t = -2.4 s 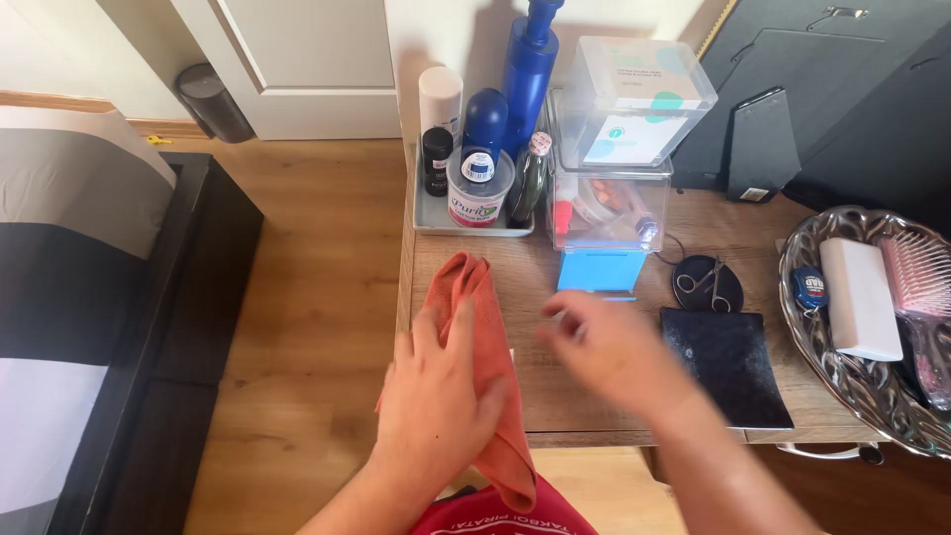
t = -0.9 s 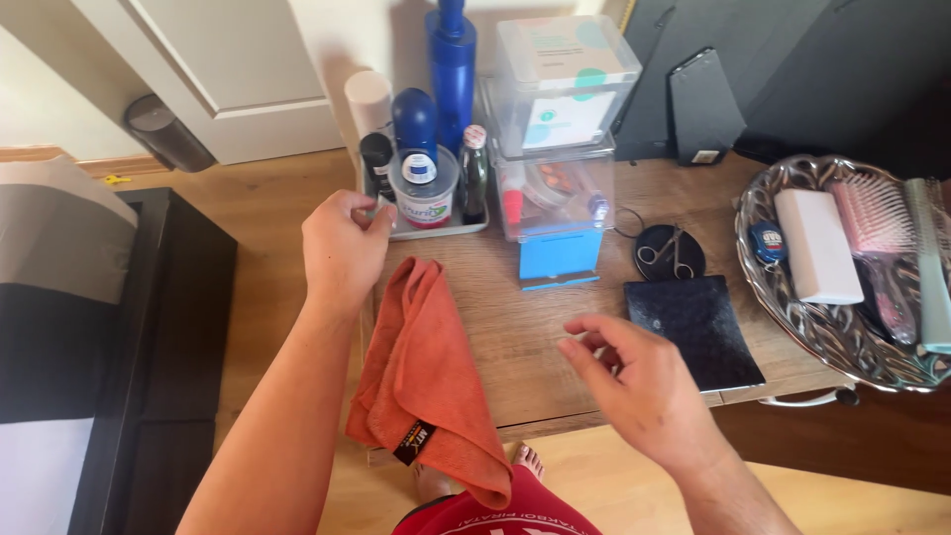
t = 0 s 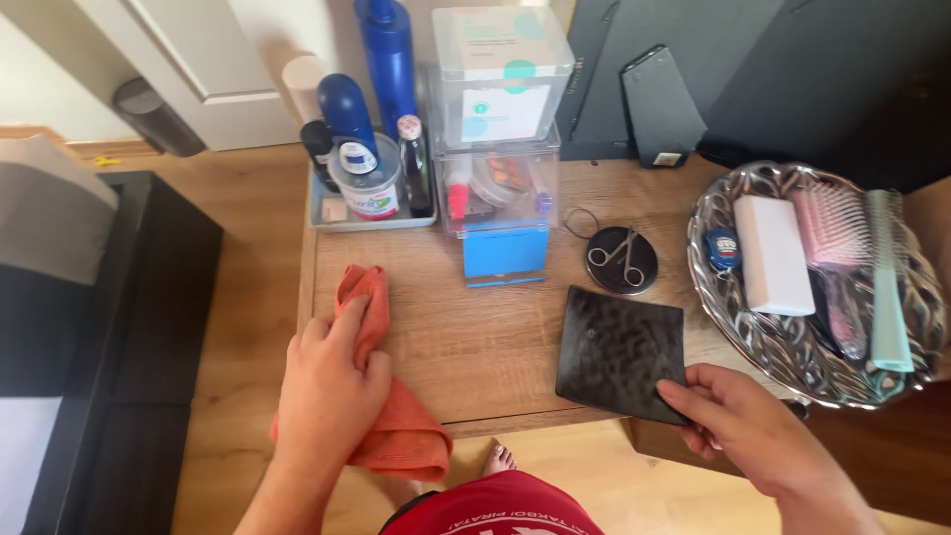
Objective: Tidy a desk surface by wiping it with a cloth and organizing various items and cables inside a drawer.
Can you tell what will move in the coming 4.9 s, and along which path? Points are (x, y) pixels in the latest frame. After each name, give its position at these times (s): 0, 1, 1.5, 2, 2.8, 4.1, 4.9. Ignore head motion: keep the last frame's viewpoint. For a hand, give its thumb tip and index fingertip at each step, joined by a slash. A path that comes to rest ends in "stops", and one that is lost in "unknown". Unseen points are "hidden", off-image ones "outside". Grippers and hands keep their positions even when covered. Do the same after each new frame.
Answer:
orange cloth: (379, 386) (243, 409) (348, 358) (392, 421) (374, 368) (315, 462) (433, 413)
black square plate: (621, 354) (439, 361) (480, 414) (540, 423) (520, 384) (371, 276) (365, 273)
left hand: (363, 361)/(366, 302) (222, 373)/(211, 307) (349, 296)/(362, 279) (440, 403)/(467, 364) (377, 321)/(391, 278) (294, 403)/(308, 332) (383, 353)/(366, 357)
right hand: (664, 387)/(670, 407) (480, 375)/(493, 385) (524, 417)/(532, 434) (597, 416)/(601, 431) (569, 375)/(563, 384) (381, 293)/(423, 287) (567, 255)/(642, 209)

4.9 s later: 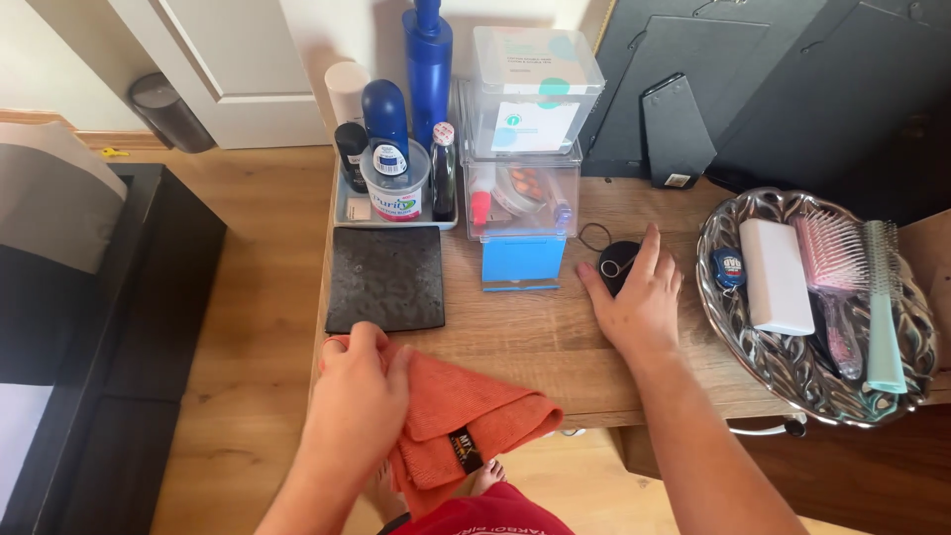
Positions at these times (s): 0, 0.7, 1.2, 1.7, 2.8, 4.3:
orange cloth: (446, 416) (445, 423) (415, 413) stops
round black dish: (624, 267) (595, 323) (374, 273) (365, 270) (382, 272) (380, 275)
small metal scissors: (618, 266) (595, 329) (375, 276) (363, 274) (383, 269) (381, 274)
left hand: (405, 352)/(387, 356) (389, 363)/(379, 357) (303, 313)/(309, 310) (293, 317)/(303, 323) (349, 287)/(348, 280) (366, 282)/(373, 278)
right hand: (584, 267)/(657, 228) (557, 342)/(595, 302) (350, 304)/(364, 260) (328, 310)/(354, 255) (384, 295)/(401, 274) (399, 276)/(409, 291)

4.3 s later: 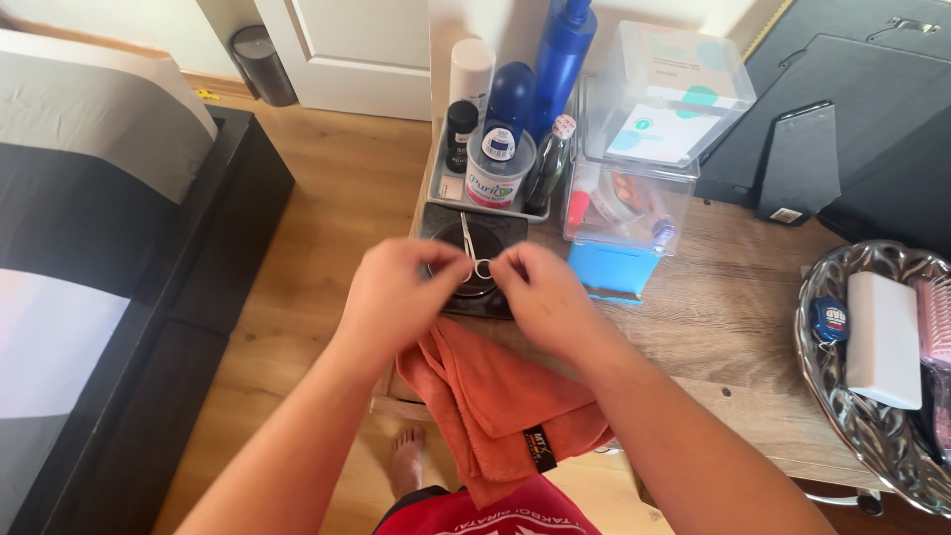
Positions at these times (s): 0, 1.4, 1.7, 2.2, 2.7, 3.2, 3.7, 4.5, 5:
orange cloth: (498, 409) (555, 386) (673, 418) (733, 393) (758, 426) (766, 514) (783, 501) (862, 446) (887, 371)
blue phone stand: (612, 270) (607, 261) (607, 265) (587, 350) (625, 430) (624, 379) (509, 376) (536, 380) (536, 380)
small plastic box with teal-dotted label: (673, 97) (673, 97) (673, 97) (673, 97) (673, 97) (673, 97) (673, 97) (707, 92) (773, 385)
left hand: (469, 262)/(472, 259) (594, 263)/(567, 274) (603, 272)/(583, 277) (588, 374)/(575, 397) (613, 456)/(576, 459) (592, 389)/(563, 402) (489, 392)/(459, 411) (744, 133)/(713, 70) (763, 460)/(743, 363)
right hand: (493, 262)/(498, 279) (541, 431)/(544, 380) (660, 425)/(659, 371) (725, 416)/(699, 374) (752, 432)/(685, 418) (793, 509)/(734, 477) (807, 500)/(752, 478) outside/(890, 375) (914, 385)/(916, 344)

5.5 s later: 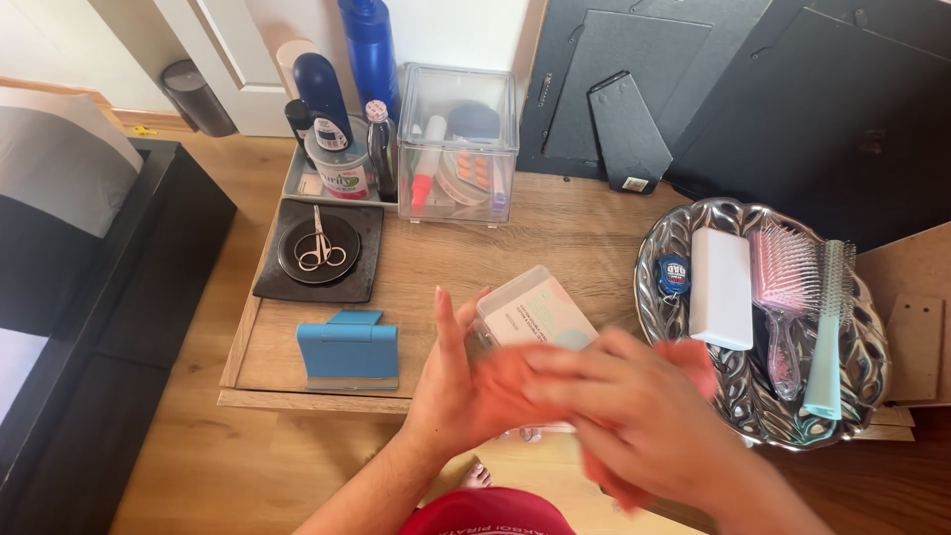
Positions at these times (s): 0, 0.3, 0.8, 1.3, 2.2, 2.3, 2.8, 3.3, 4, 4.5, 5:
orange cloth: (587, 401) (597, 373) (618, 313) (586, 451) (678, 412) (669, 408) (677, 363) (555, 197) (521, 224) (546, 169) (539, 166)
small plastic box with teal-dotted label: (535, 327) (531, 334) (537, 336) (548, 290) (576, 249) stops
clear storage box with cosmetics: (458, 146) (458, 146) (458, 146) (458, 146) (458, 146) (458, 146) (457, 195) (446, 206) (436, 183) (452, 203) (449, 203)
left hand: (434, 299)/(494, 298) (551, 416)/(505, 312) (542, 417)/(497, 318) (567, 377)/(488, 280) (533, 228)/(400, 175) (523, 227)/(404, 160) (514, 288)/(431, 206) (529, 230)/(372, 159) (476, 221)/(367, 152) (519, 239)/(391, 147) (518, 231)/(390, 143)
right hand: (568, 406)/(523, 394) (587, 355)/(574, 305) (619, 299)/(600, 300) (539, 409)/(528, 386) (657, 398)/(593, 312) (642, 392)/(591, 314) (646, 345)/(624, 278) (556, 177)/(515, 133) (479, 206)/(467, 230) (501, 162)/(490, 158) (555, 151)/(493, 134)

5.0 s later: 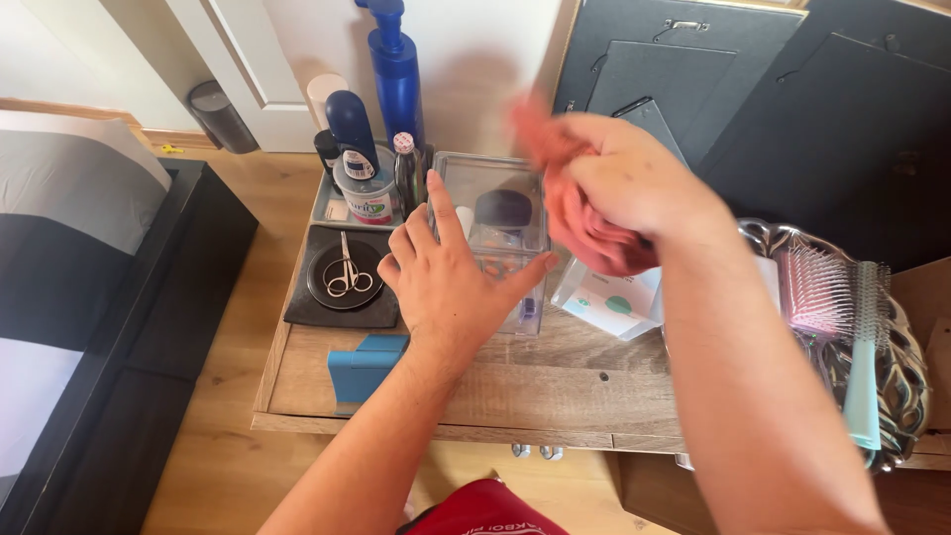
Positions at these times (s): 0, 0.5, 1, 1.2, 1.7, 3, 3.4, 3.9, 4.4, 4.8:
orange cloth: (580, 201) (677, 375) (686, 469) (669, 470) (660, 481) (625, 403) (631, 410) (601, 369) (566, 370) (499, 318)
small plastic box with teal-dotted label: (611, 294) (611, 294) (611, 294) (611, 294) (611, 294) (487, 95) stops
clear storage box with cosmetics: (487, 235) (497, 236) (497, 231) (499, 198) (486, 165) (483, 196) stops
left hand: (552, 258)/(427, 176) (567, 311)/(446, 184) (506, 340)/(522, 237) (510, 301)/(521, 203) (499, 264)/(509, 170) (551, 133)/(462, 59) (578, 138)/(457, 27) (411, 420)/(349, 310) (397, 427)/(351, 337) (387, 422)/(355, 356)
right hand: (597, 187)/(531, 168) (634, 344)/(625, 363) (646, 431)/(647, 459) (636, 437)/(612, 443) (634, 446)/(623, 461) (618, 370)/(593, 368) (622, 384)/(605, 389) (603, 337)/(598, 288) (562, 338)/(494, 357) (500, 290)/(419, 304)

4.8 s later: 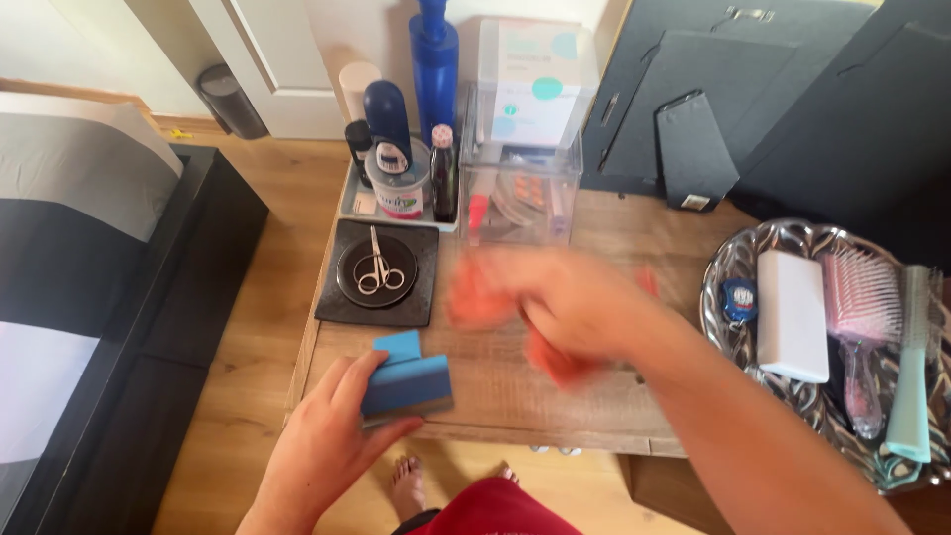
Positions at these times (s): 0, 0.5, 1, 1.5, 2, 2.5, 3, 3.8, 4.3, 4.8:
orange cloth: (542, 324) (535, 330) (614, 490) (634, 399) (604, 260) (635, 431) outside outside outside outside
blue phone stand: (404, 383) (344, 401) (486, 317) (498, 286) (493, 278) stops
silver tray with hairbrushes: (832, 349) (832, 349) (832, 349) (832, 349) (832, 349) (832, 349) (832, 349) (832, 349) (832, 357) (773, 368)
left hand: (418, 425)/(385, 357) (337, 439)/(327, 384) (483, 336)/(478, 298) (487, 292)/(467, 280) (473, 304)/(461, 304) (367, 389)/(360, 391) outside (687, 486)/(659, 438) (786, 417)/(755, 388) (720, 431)/(719, 427)
right hand: (544, 295)/(457, 307) (504, 307)/(491, 269) (597, 460)/(546, 419) (613, 378)/(615, 330) (600, 260)/(604, 220) (612, 391)/(641, 360) outside outside outside outside/(940, 522)

